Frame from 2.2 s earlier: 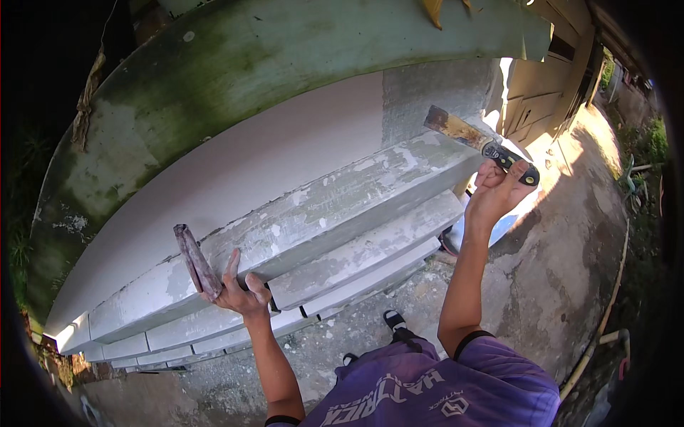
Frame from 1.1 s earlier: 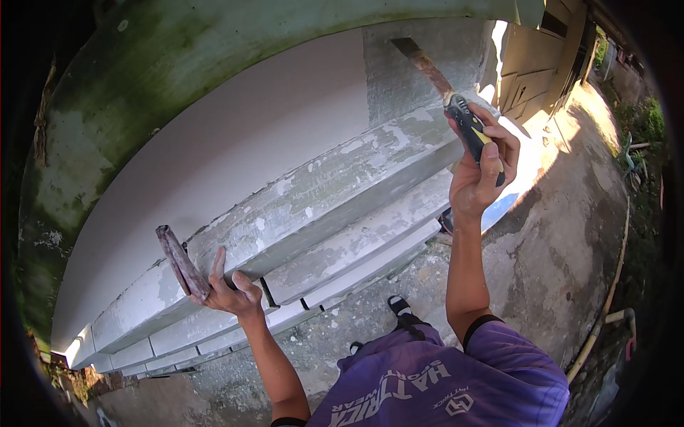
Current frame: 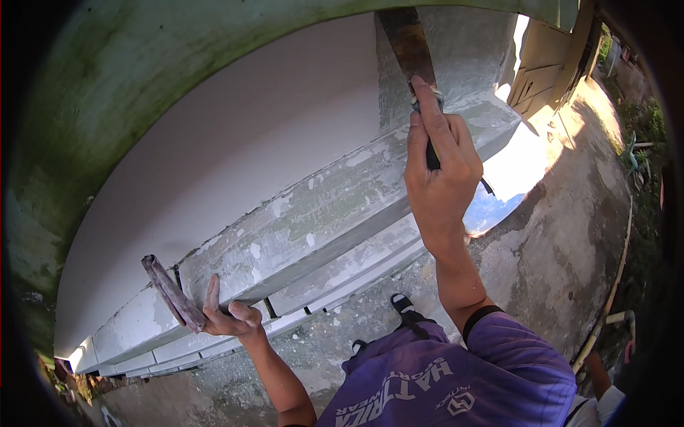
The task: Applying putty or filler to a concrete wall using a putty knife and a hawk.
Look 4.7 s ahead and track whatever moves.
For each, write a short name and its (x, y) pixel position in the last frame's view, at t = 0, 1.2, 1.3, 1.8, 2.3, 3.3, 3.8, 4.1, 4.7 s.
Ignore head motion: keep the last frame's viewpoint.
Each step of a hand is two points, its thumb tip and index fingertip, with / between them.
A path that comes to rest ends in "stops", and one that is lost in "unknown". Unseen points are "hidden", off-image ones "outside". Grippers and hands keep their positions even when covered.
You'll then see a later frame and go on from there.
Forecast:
rusty putty knife with black and yellow handle: (421, 85) (425, 72) (424, 69) (424, 80) (423, 75) (421, 105) (419, 63) (417, 83) (418, 94)
right hand: (420, 123)/(419, 86) (416, 97)/(421, 58) (419, 97)/(423, 58) (419, 111)/(423, 74) (415, 105)/(420, 66) (419, 141)/(421, 102) (418, 98)/(415, 60) (418, 116)/(415, 82) (413, 133)/(416, 96)

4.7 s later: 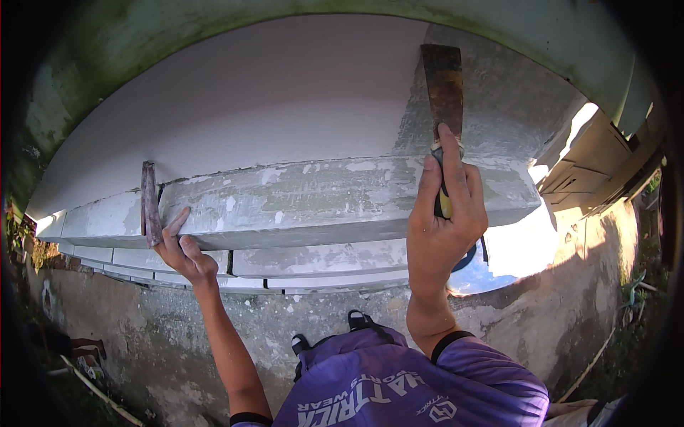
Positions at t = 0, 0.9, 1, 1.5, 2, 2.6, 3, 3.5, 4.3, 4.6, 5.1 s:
rusty putty knife with black and yellow handle: (447, 130) (453, 105) (449, 126) (463, 100) (454, 113) (460, 203) (460, 260) (485, 203) (492, 154) (490, 129) (473, 104)
left hand: (182, 239)/(182, 211) (181, 240)/(183, 210) (182, 239)/(182, 209) (180, 237)/(183, 210) (181, 236)/(183, 210) (187, 242)/(190, 209) (197, 236)/(198, 204) (187, 225)/(190, 204) (173, 224)/(175, 204) stops
right hand: (426, 166)/(442, 131) (442, 133)/(454, 99) (438, 155)/(449, 123) (440, 131)/(456, 97) (434, 147)/(454, 111) (435, 242)/(467, 211) (427, 294)/(467, 277) (497, 235)/(511, 215) (514, 166)/(523, 152) (504, 149)/(519, 134) (491, 121)/(508, 110)

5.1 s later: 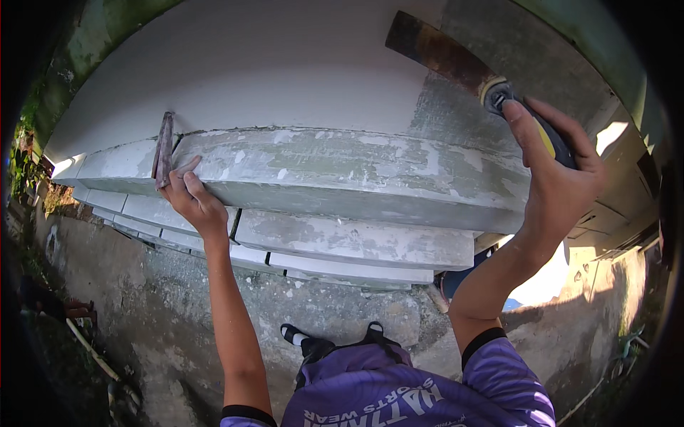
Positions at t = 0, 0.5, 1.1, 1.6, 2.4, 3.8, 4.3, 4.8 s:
rusty putty knife with black and yellow handle: (489, 91) (553, 90) (540, 134) (522, 159) (537, 154) (481, 162) (476, 172) (508, 188)
right hand: (506, 108)/(526, 102) (571, 111)/(580, 115) (548, 158)/(571, 162) (550, 190)/(565, 180) (579, 196)/(590, 203) (524, 204)/(553, 210) (522, 219)/(542, 228) (528, 223)/(548, 235)

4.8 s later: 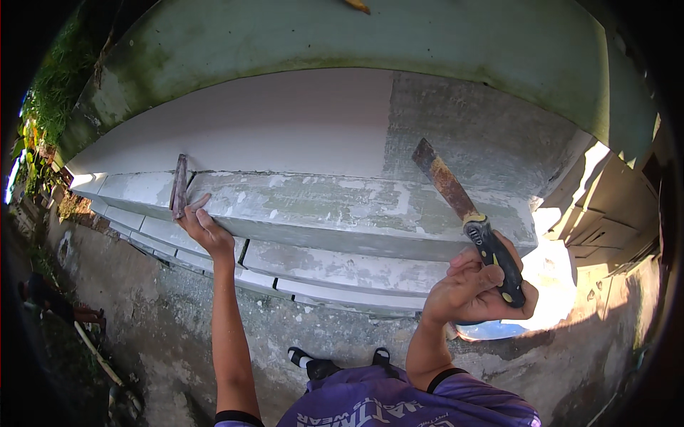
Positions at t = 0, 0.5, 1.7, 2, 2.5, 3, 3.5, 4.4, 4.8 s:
rusty putty knife with black and yellow handle: (472, 220) (454, 198) (483, 149) (491, 137) (475, 141) (521, 166) (500, 142) (424, 265) (381, 339)
folded dusty purple sandpaper: (178, 187) hidden (181, 186) (183, 186) (182, 184) (181, 184) (181, 187) (181, 183) (191, 251)
right hand: (491, 253)/(517, 263) (494, 236)/(521, 240) (538, 186)/(561, 199) (544, 170)/(570, 189) (523, 162)/(556, 177) (548, 196)/(571, 216) (551, 168)/(576, 192) (459, 306)/(485, 294) (396, 357)/(416, 358)

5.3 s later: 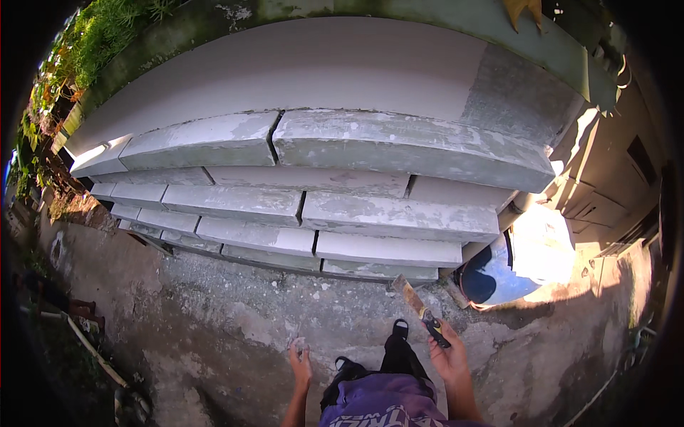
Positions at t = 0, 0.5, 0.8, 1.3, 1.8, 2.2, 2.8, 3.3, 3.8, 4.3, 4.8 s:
rusty putty knife with black and yellow handle: (422, 312) (518, 161) (502, 107) (498, 108) (499, 105) (498, 100) (495, 112) (488, 118) (484, 134) (495, 145) (526, 139)
folded dusty purple sandpaper: (299, 347) (279, 292) (304, 289) (287, 212) (249, 170) (266, 113) (277, 115) stops
left hand: (306, 346)/(301, 339) (289, 311)/(285, 301) (313, 304)/(309, 295) (312, 242)/(301, 231) (283, 205)/(266, 186) (302, 149)/(301, 128) (302, 146)/(303, 130) (298, 145)/(301, 132) stops
right hand: (449, 323)/(441, 321) (504, 188)/(522, 171) (498, 131)/(510, 110) (493, 123)/(504, 106) (491, 126)/(508, 106) (489, 117)/(506, 99) (485, 132)/(501, 113) (480, 139)/(497, 121) (476, 152)/(494, 133) (499, 165)/(512, 151) (536, 156)/(549, 148)

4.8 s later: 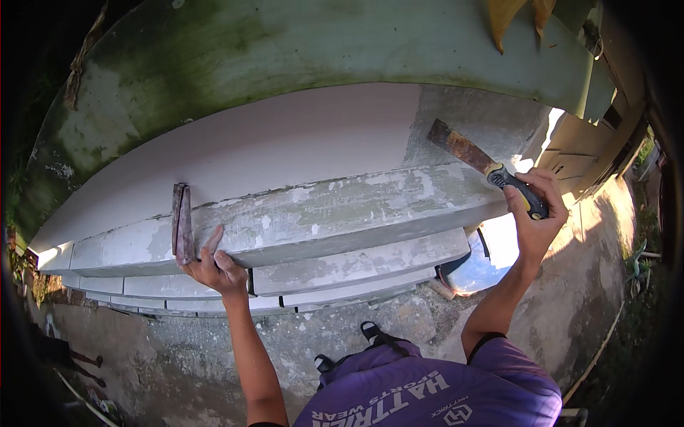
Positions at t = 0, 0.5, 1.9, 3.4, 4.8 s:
rusty putty knife with black and yellow handle: (491, 170) (499, 136) (501, 144) (488, 154) (472, 150)
right hand: (505, 189)/(521, 177) (535, 138)/(564, 122) (524, 143)/(542, 133) (509, 162)/(520, 150) (480, 146)/(521, 137)

